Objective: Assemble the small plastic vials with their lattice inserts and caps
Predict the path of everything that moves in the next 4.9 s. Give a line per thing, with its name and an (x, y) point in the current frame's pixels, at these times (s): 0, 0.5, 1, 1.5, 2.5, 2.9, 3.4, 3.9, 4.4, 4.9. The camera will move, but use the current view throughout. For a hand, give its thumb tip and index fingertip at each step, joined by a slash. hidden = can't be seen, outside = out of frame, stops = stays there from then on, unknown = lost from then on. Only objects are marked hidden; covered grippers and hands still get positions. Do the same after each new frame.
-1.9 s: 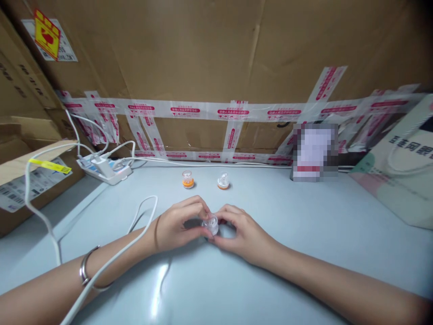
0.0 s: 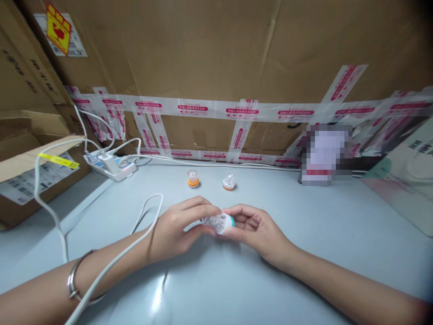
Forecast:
clear vial with teal cap: (220, 224) (221, 215) (221, 217) (227, 209) (222, 222) (222, 218) (226, 208) (223, 208) stops
left hand: (214, 229)/(224, 218) (214, 217)/(224, 196) (221, 209)/(222, 205) (225, 220)/(229, 203) (221, 230)/(226, 215) (221, 227)/(227, 198) (225, 218)/(227, 204) (226, 219)/(229, 208) (229, 228)/(223, 214) (232, 225)/(222, 213)
right hand: (224, 234)/(222, 217) (229, 215)/(220, 212) (228, 216)/(218, 219) (232, 212)/(222, 211) (224, 231)/(213, 212) (227, 222)/(215, 208) (231, 209)/(221, 206) (228, 220)/(219, 209) (230, 212)/(221, 215) (230, 214)/(225, 214)

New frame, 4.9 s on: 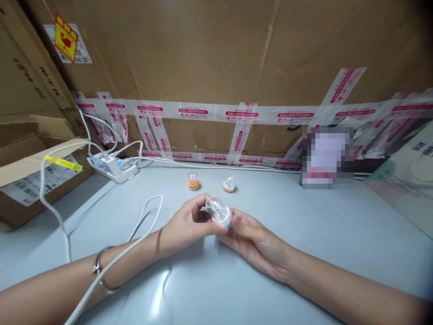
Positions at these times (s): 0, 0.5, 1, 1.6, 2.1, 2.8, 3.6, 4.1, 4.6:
clear vial with teal cap: (220, 213) (222, 213) (218, 209) (212, 207) (209, 181) stops
white round cap ring: (229, 186) (229, 186) (229, 186) (229, 186) (229, 186) (229, 186) (222, 238) (221, 238) (223, 241)
orange round cap: (229, 190) (229, 190) (229, 190) (229, 190) (229, 190) (229, 190) hidden hidden (229, 243)
clear plastic vial cup: (230, 181) (230, 181) (230, 181) (230, 181) (230, 181) (230, 181) (213, 231) (209, 233) (210, 234)
left hand: (230, 227)/(221, 215) (228, 226)/(224, 216) (223, 222)/(218, 210) (214, 216)/(211, 204) (201, 200)/(196, 184) (194, 196)/(196, 185) (216, 243)/(232, 223) (222, 234)/(208, 233) (219, 235)/(209, 234)
right hand: (229, 216)/(224, 216) (229, 212)/(218, 219) (227, 209)/(215, 217) (217, 218)/(220, 202) (208, 186)/(207, 175) (227, 180)/(232, 162) (218, 251)/(213, 236) (214, 251)/(209, 243) (217, 256)/(213, 250)

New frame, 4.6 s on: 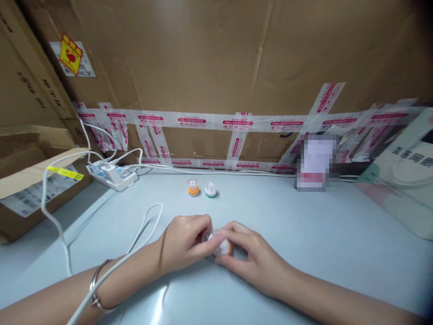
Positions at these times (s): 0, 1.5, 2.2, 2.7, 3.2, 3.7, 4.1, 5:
white round cap ring: (224, 246) (224, 243) (224, 244) (225, 245) (221, 238) (220, 240) (221, 240) (219, 236)
clear plastic vial cup: (211, 239) (216, 243) (212, 237) (203, 221) (195, 208) stops
white lattice insert with stem: hidden hidden (215, 238) (218, 237) (220, 236) (221, 237) (222, 235) (232, 218)
left hand: (220, 239)/(210, 239) (214, 245)/(224, 241) (220, 243)/(211, 237) (218, 238)/(211, 238) (200, 205)/(198, 200) (199, 207)/(198, 195) (216, 247)/(213, 226) (222, 245)/(218, 234)
right hand: (219, 261)/(215, 255) (218, 257)/(215, 253) (220, 257)/(219, 257) (219, 259)/(216, 257) (220, 252)/(213, 234) (216, 256)/(218, 236) (218, 259)/(219, 225) (231, 219)/(227, 219)

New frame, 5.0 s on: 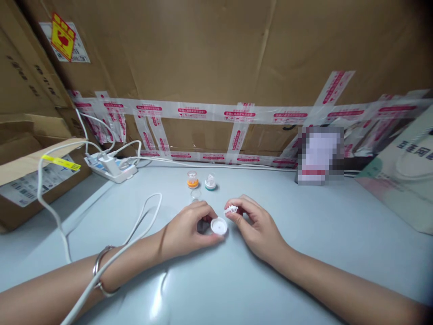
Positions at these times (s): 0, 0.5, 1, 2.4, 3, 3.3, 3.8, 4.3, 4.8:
white round cap ring: (219, 227) (218, 214) stops
white lattice insert with stem: (231, 209) (233, 207) (224, 229) (222, 244) (219, 232) (219, 235) (219, 229) stops
white lattice basket lid: hidden hidden hidden (226, 238) (224, 235) (224, 233) (222, 230) (223, 229) (232, 215)
left hand: (221, 236)/(217, 225) (218, 224)/(219, 199) (216, 230)/(221, 225) (215, 240)/(217, 245) (207, 236)/(211, 241) (209, 239)/(209, 245) (217, 230)/(216, 228) (213, 228)/(214, 232) (207, 218)/(211, 220)
right hand: (230, 210)/(226, 210) (231, 210)/(232, 205) (223, 235)/(226, 230) (223, 243)/(222, 241) (225, 231)/(220, 227) (222, 229)/(217, 231) (222, 229)/(215, 225) (224, 224)/(221, 226) (233, 209)/(231, 214)

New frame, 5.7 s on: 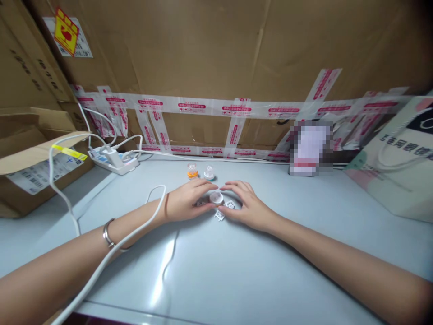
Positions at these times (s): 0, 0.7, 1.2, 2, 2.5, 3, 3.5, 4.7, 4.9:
white round cap ring: (215, 197) (216, 194) (209, 187) (211, 228) stops
left hand: (214, 204)/(220, 191) (218, 199)/(222, 195) (209, 196)/(216, 186) (215, 201)/(214, 196) (217, 204)/(218, 193) stops
right hand: (221, 209)/(220, 192) (218, 206)/(216, 197) (220, 206)/(217, 196) (227, 194)/(218, 190) (224, 197)/(219, 195) (221, 202)/(218, 202) (218, 203)/(219, 201) (217, 204)/(215, 195) (216, 204)/(214, 195)

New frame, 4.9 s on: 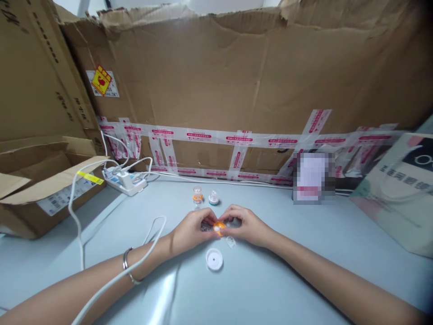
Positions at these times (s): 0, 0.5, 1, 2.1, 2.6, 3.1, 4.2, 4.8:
left hand: (222, 236)/(218, 225) (219, 226)/(220, 228) (217, 229)/(218, 231) (210, 225)/(211, 225) (222, 240)/(221, 223) (222, 239)/(222, 227) (220, 237)/(221, 225) (218, 235)/(222, 223)
right hand: (220, 232)/(218, 223) (220, 236)/(216, 223) (220, 237)/(215, 225) (221, 238)/(218, 226) (220, 239)/(219, 223) (220, 230)/(217, 230) (227, 212)/(226, 214) (227, 219)/(227, 219)

